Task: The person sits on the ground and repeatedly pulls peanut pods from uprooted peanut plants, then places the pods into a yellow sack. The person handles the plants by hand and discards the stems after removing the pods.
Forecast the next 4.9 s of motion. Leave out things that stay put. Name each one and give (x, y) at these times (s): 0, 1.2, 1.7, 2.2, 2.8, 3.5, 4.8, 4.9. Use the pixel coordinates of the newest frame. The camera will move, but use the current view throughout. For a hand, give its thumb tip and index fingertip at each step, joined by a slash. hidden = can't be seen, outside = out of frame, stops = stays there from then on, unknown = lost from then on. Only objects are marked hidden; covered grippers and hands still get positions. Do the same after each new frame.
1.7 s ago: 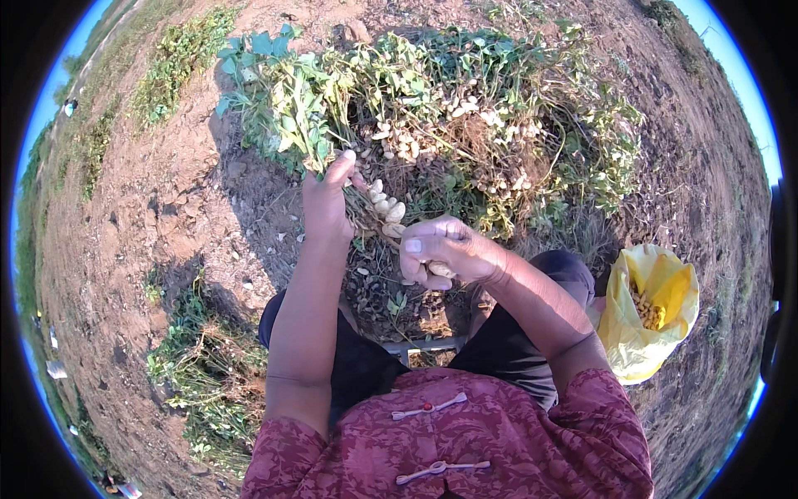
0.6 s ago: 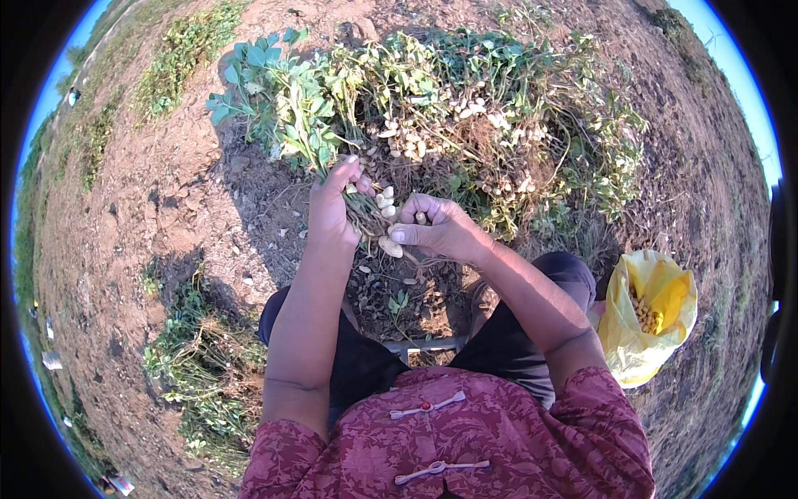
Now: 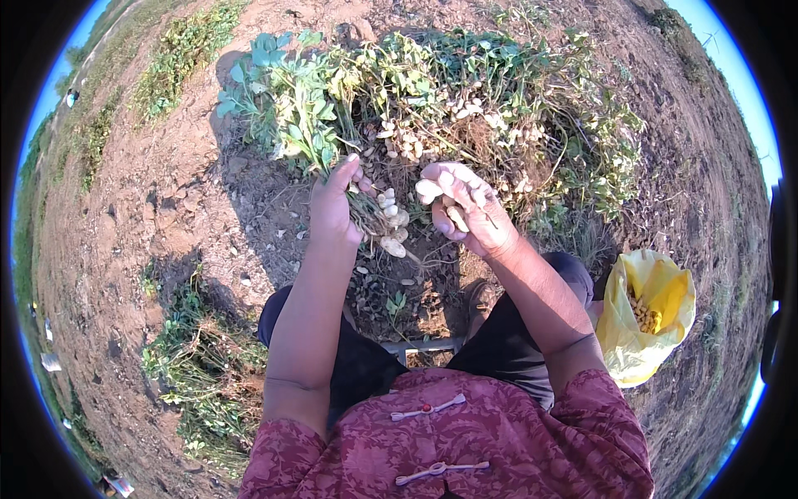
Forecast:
leafy peanut plant with a long root: (324, 150) (360, 146) (333, 159) (334, 149) (355, 152) (345, 154) (388, 145) (400, 141)
left hand: (358, 160)/(354, 168) (396, 168)/(396, 169) (360, 162)/(356, 173) (370, 163)/(372, 166) (385, 166)/(383, 178) (375, 162)/(380, 177) (397, 170)/(415, 169) (397, 172)/(421, 164)
right hand: (445, 180)/(435, 180) (438, 226)/(442, 226) (668, 286)/(676, 280) (452, 215)/(448, 181) (399, 214)/(421, 212) (409, 180)/(408, 196) (402, 216)/(401, 215) (410, 199)/(412, 195)

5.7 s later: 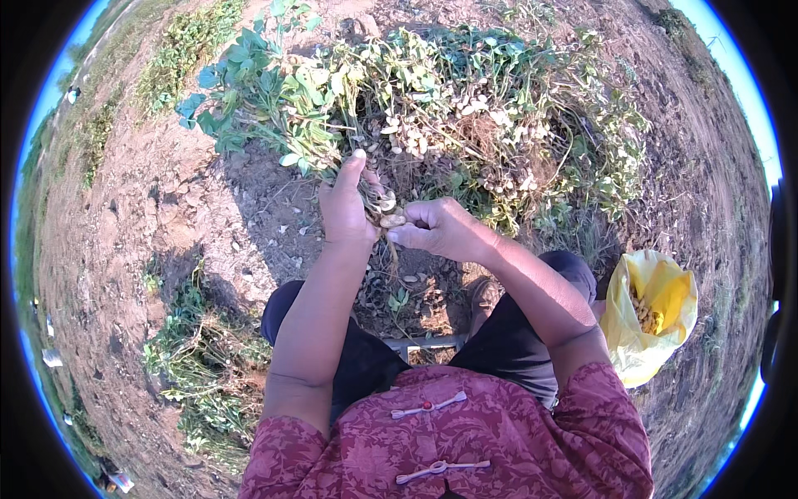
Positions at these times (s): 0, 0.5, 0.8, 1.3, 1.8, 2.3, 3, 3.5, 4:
leafy peanut plant with a long root: (314, 147) (304, 150) (310, 155) (312, 155) (325, 153) (306, 152) (334, 148) stops
handful of peanut pods: hidden hidden hidden (446, 198) (448, 200) (451, 203) (423, 219) hidden hidden
left hand: (358, 155)/(364, 166) (341, 150)/(350, 168) (350, 155)/(355, 170) (351, 156)/(354, 168) (370, 163)/(373, 174) (334, 149)/(340, 162) (352, 155)/(359, 170) (342, 152)/(348, 165) (349, 154)/(352, 168)
right hand: (392, 239)/(412, 236) (410, 208)/(418, 204) (394, 234)/(401, 223) (434, 172)/(426, 175) (393, 230)/(400, 209) (442, 178)/(432, 191) (409, 191)/(414, 200) (634, 215)/(644, 227) (630, 213)/(629, 212)

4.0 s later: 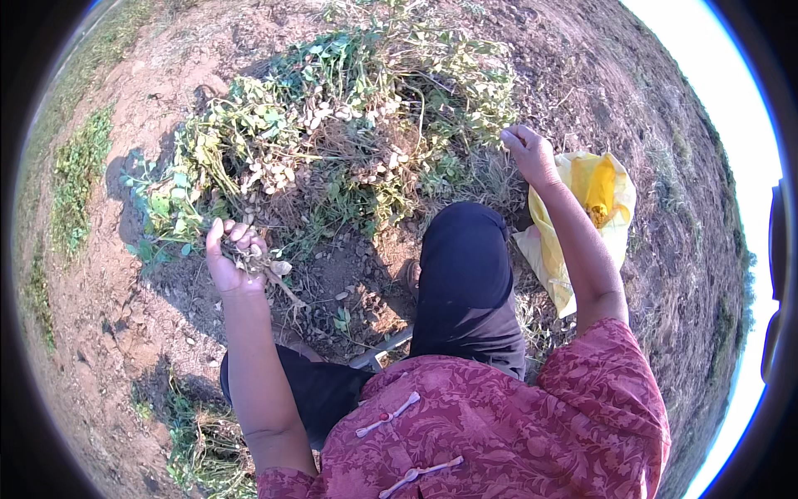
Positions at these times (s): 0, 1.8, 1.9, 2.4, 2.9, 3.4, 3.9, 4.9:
leafy peanut plant with a long root: (202, 225) (220, 212) (226, 207) (209, 221) (207, 232) (205, 236) (187, 238) (203, 453)
peanut pod: (281, 267) (304, 267) (306, 271) (289, 266) (294, 259) (292, 257) hidden hidden
left hand: (217, 219)/(225, 229) (243, 212)/(253, 220) (245, 210)/(258, 222) (224, 218)/(237, 226) (209, 222)/(222, 233) (213, 225)/(227, 234) (206, 237)/(222, 247) (141, 391)/(137, 395)
right hand: (505, 135)/(506, 134) (284, 247)/(285, 241) (288, 249)/(286, 244) (280, 250)/(296, 259) (286, 247)/(287, 250) (283, 282)/(286, 267) (364, 214)/(362, 208) (414, 113)/(416, 111)

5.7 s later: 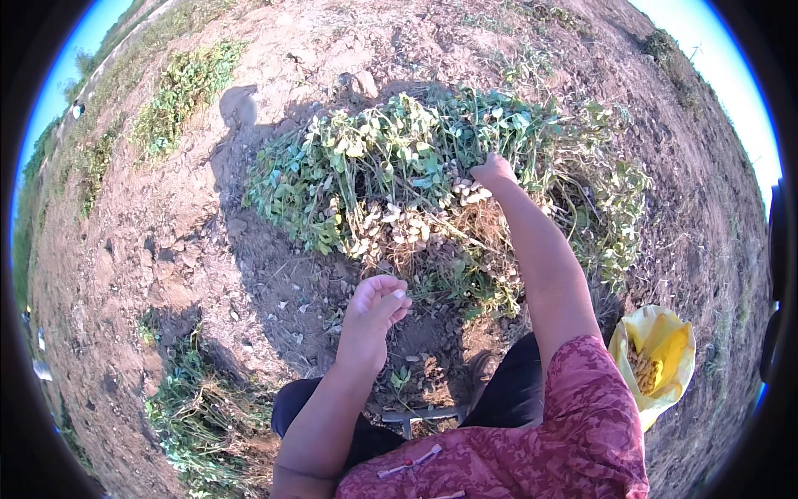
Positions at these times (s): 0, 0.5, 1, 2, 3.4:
leafy peanut plant with a dense pod cluster: (489, 152) (508, 195) (445, 236) (434, 242) (388, 291)
left hand: (399, 293)/(397, 282) (415, 301)/(404, 280) (398, 294)/(385, 278) (404, 299)/(390, 282) (433, 285)/(407, 266)
right hand: (476, 173)/(489, 166) (531, 222)/(530, 197) (484, 251)/(494, 215) (488, 248)/(495, 221) (440, 295)/(443, 251)

